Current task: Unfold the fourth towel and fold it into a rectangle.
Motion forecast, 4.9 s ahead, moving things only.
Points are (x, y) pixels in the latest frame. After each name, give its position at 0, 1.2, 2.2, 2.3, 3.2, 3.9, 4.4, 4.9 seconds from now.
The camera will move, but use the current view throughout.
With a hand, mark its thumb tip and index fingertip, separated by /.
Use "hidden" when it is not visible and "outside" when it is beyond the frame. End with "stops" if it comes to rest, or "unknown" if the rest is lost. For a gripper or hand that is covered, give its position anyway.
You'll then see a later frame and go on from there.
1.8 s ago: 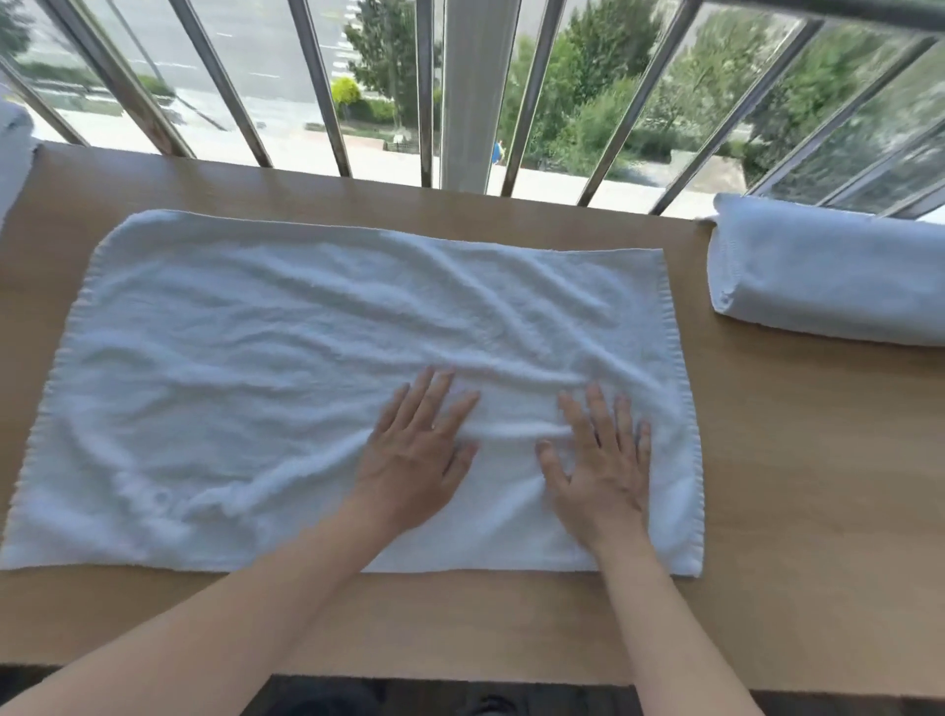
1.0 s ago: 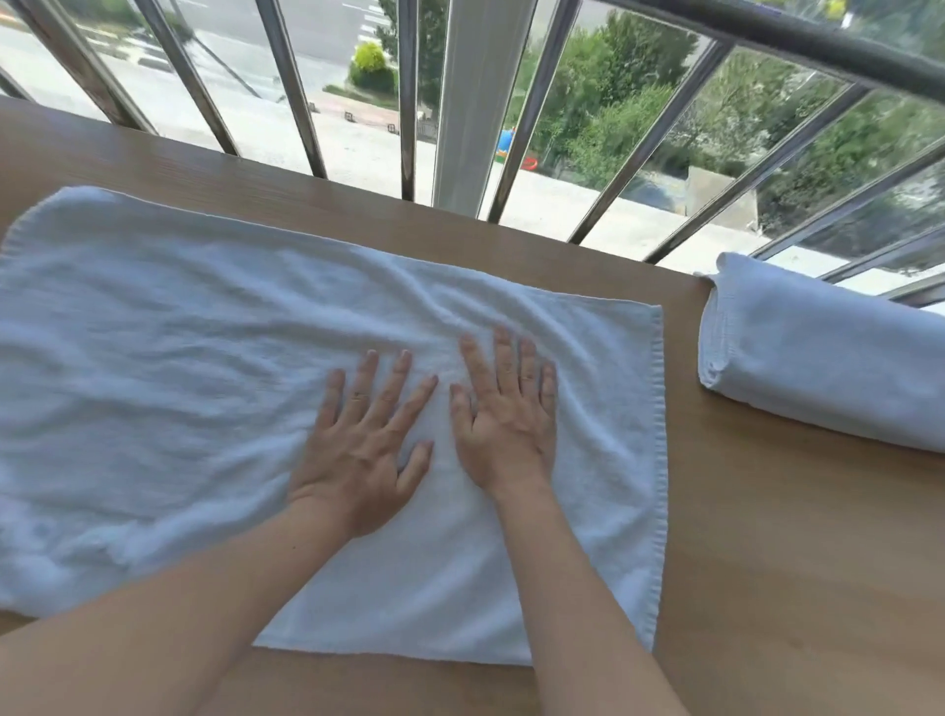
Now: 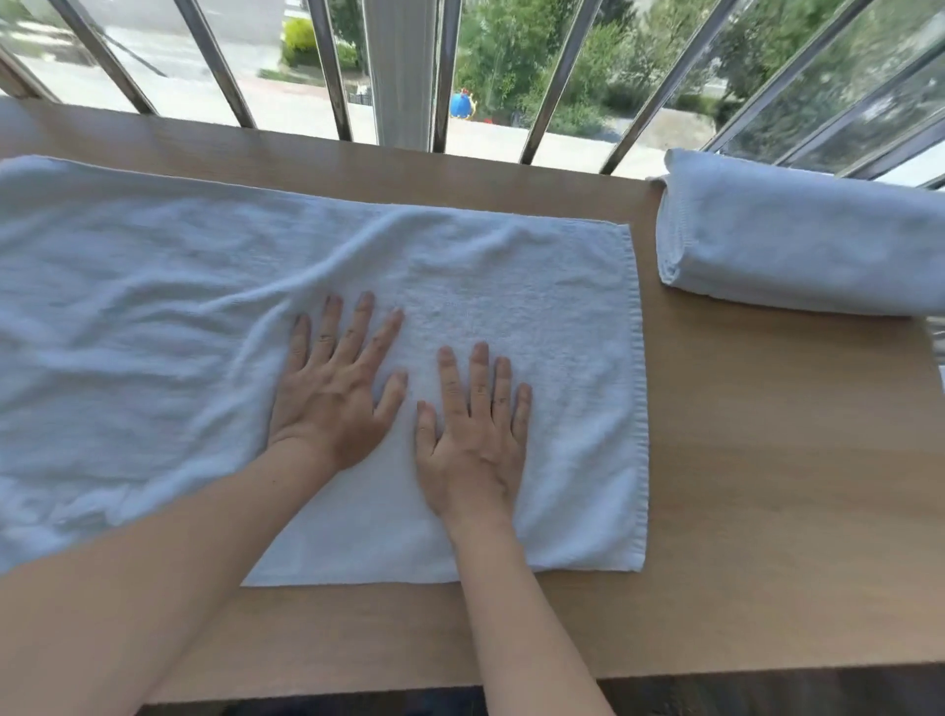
left hand: (397, 374)/(388, 308) (270, 405)/(295, 354) (315, 331)/(337, 279) (314, 312)/(335, 261) (111, 226)/(90, 168) (202, 422)/(202, 360) (91, 431)/(89, 360) (91, 437)/(95, 364)
right hand: (428, 403)/(454, 349) (280, 408)/(325, 353) (283, 416)/(331, 352) (285, 417)/(330, 353) (275, 419)/(330, 355) (280, 417)/(328, 351) stops

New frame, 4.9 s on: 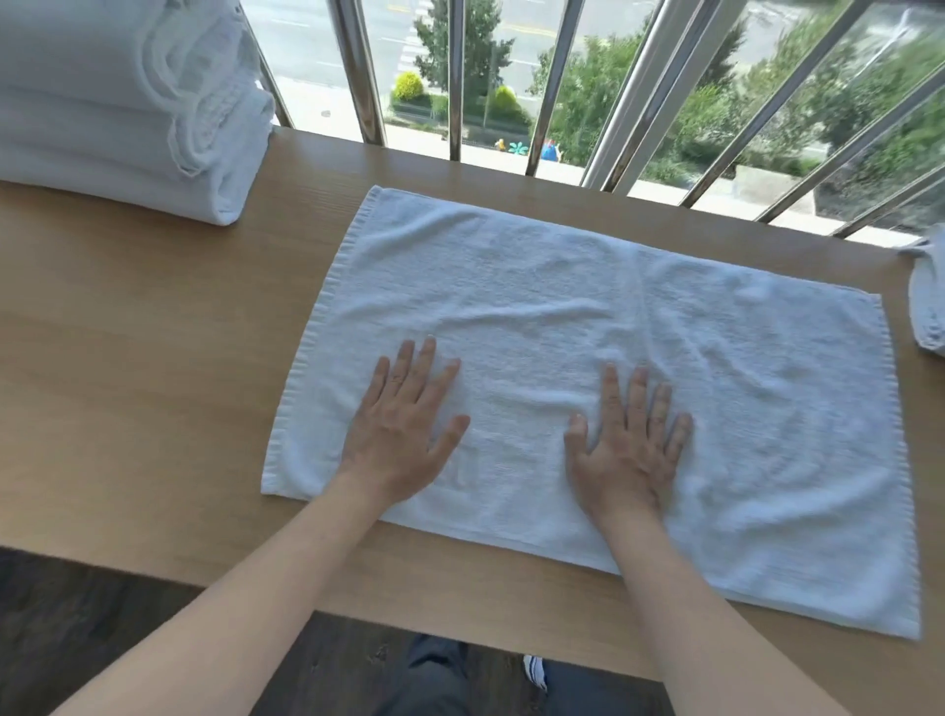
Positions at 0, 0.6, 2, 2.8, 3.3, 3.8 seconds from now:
white hand towel: (613, 391) (613, 391) (735, 362) (717, 362) (666, 398) (492, 344)
left hand: (461, 411)/(449, 354) (613, 443)/(600, 387) (913, 307)/(877, 286) (854, 286)/(844, 284) (715, 209)/(709, 219) (457, 101)/(457, 111)
right hand: (582, 418)/(618, 365) (735, 460)/(765, 416) (923, 568)/(928, 575) (924, 536)/(908, 498) (754, 449)/(738, 445) (407, 403)/(393, 403)

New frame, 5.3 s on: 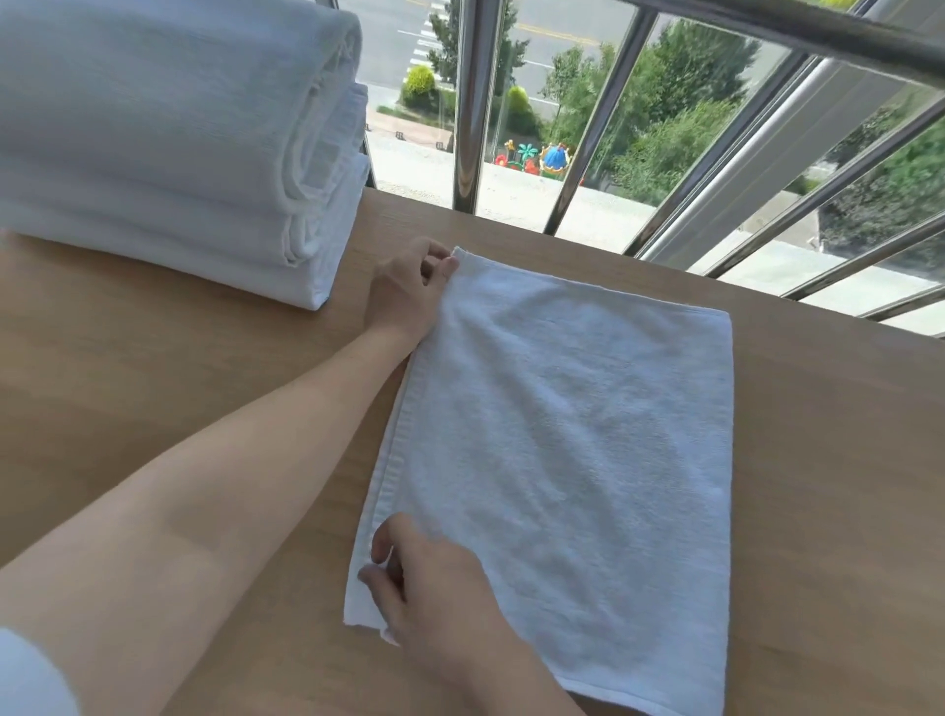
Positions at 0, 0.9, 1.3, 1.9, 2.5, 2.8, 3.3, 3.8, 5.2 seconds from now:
white hand towel: (561, 465) (555, 468) (557, 469) (615, 509) (621, 574) (626, 576) (618, 528) (639, 453) (650, 444)
left hand: (453, 257)/(443, 262) (412, 396)/(402, 382) (403, 578)/(387, 542) (413, 496)/(402, 485) (437, 424)/(419, 418) (471, 450)/(447, 410) (561, 456)/(553, 407) (622, 429)/(618, 375) (642, 434)/(632, 374)
right hand: (364, 564)/(376, 559) (350, 565)/(367, 569) (467, 529)/(460, 510) (526, 544)/(517, 490) (576, 502)/(584, 439) (587, 501)/(610, 449) (620, 458)/(643, 410) (668, 414)/(680, 362) (769, 415)/(805, 377)

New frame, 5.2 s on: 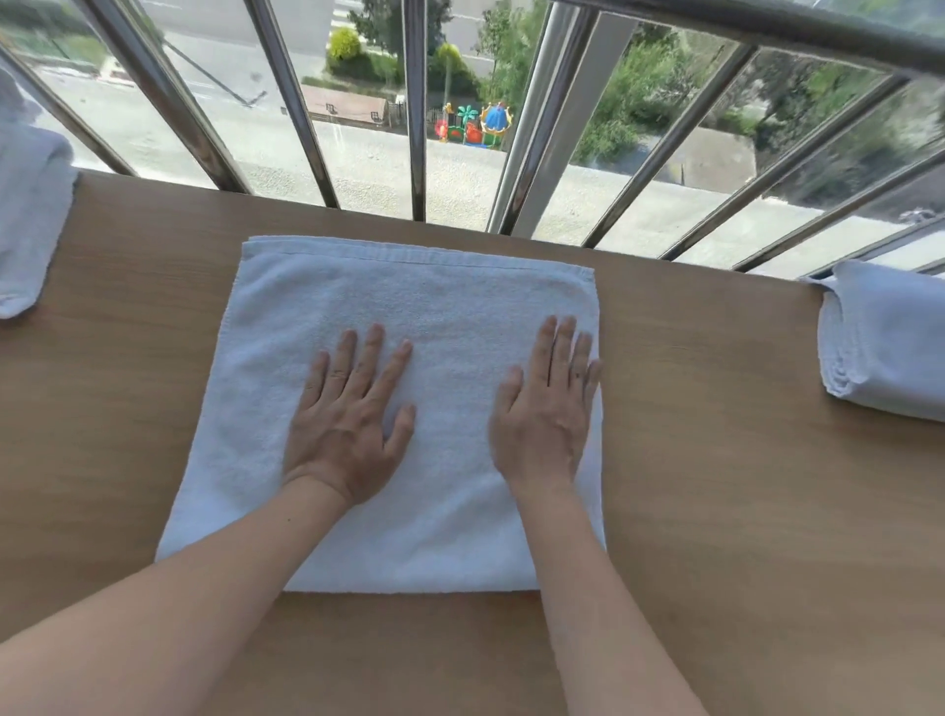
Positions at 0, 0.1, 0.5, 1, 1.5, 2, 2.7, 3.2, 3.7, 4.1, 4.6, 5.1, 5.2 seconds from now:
white hand towel: (406, 406) (406, 406) (406, 406) (406, 406) (406, 406) (406, 406) (406, 406) (406, 406) (406, 406) (394, 431) (384, 401) (424, 335) (426, 332)
left hand: (404, 405)/(397, 343) (402, 403)/(395, 341) (392, 404)/(394, 351) (349, 497)/(372, 443) (319, 339)/(331, 283) (366, 386)/(376, 331) (342, 379)/(339, 318) (304, 507)/(315, 441) (210, 613)/(238, 553) (173, 591)/(203, 561) (184, 426)/(173, 425) (232, 248)/(235, 249) (241, 252)/(241, 255)
right hand: (524, 368)/(562, 324) (453, 430)/(481, 374) (550, 490)/(586, 442) (391, 462)/(428, 414) (370, 468)/(422, 415) (378, 463)/(427, 414) (378, 466)/(425, 414) (390, 465)/(425, 412) (458, 597)/(496, 530) (566, 599)/(563, 555) (586, 457)/(605, 468) (570, 245)/(594, 286) (562, 242)/(588, 280)

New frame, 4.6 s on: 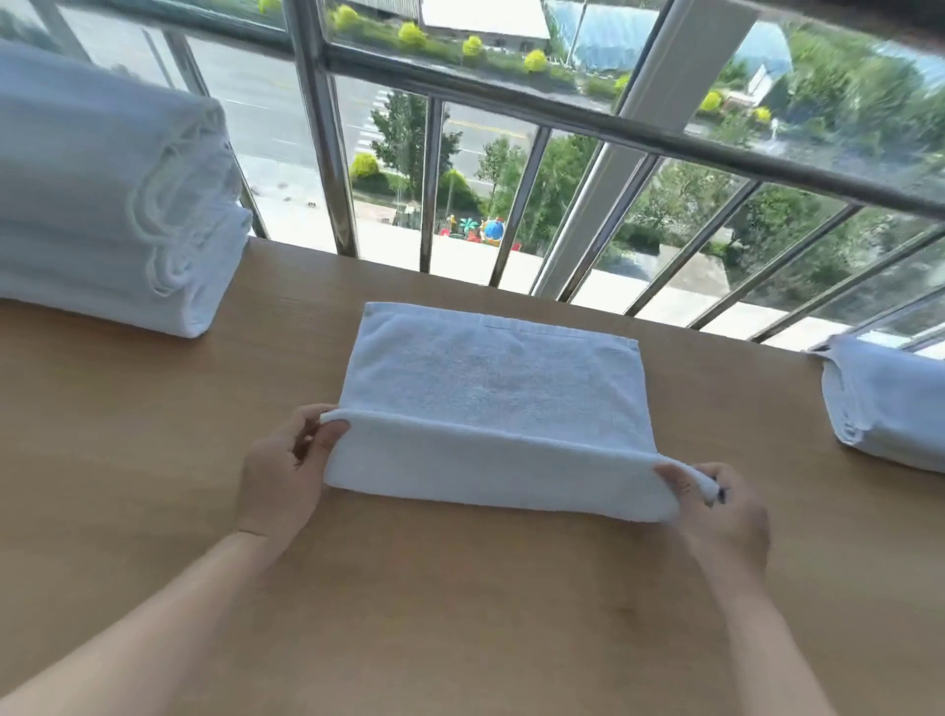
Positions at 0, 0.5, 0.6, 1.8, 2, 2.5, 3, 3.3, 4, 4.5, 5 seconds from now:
white hand towel: (495, 413) (508, 375) (508, 374) (509, 364) (509, 364) (509, 364) (507, 373) (513, 375) (18, 316) outside outside
left hand: (347, 420)/(346, 415) (371, 296)/(371, 297) (372, 300)/(368, 304) (447, 362)/(429, 315) (425, 355)/(403, 312) (445, 357)/(428, 313) (398, 349)/(378, 334) (423, 328)/(406, 319) outside outside outside
right hand: (663, 461)/(674, 478) (625, 308)/(643, 341) (616, 307)/(637, 337) (580, 362)/(592, 324) (612, 359)/(631, 324) (562, 371)/(573, 330) (620, 368)/(631, 347) (618, 364)/(608, 350) (189, 126)/(198, 84) outside outside

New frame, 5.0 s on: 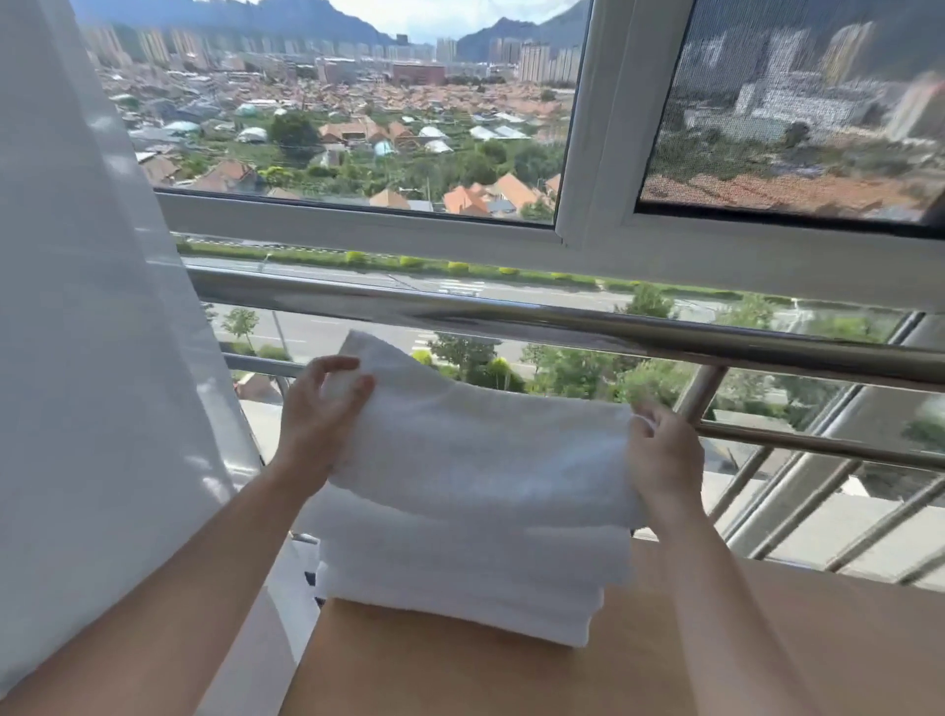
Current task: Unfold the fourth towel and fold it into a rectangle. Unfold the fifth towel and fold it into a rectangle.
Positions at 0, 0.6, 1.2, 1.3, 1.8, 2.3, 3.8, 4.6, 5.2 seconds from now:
white hand towel: (487, 447) (478, 477) (479, 466) stops
left hand: (371, 375)/(360, 364) (367, 413)/(361, 403) (417, 428)/(411, 410) (467, 438)/(472, 416) (427, 448)/(425, 412) (412, 445)/(412, 406) (415, 473)/(396, 439) outside outside
right hand: (639, 427)/(632, 409) (612, 461)/(603, 448) (567, 441)/(584, 426) (513, 434)/(522, 413) (576, 471)/(596, 449) (519, 458)/(533, 432) (604, 505)/(604, 474) outside outside

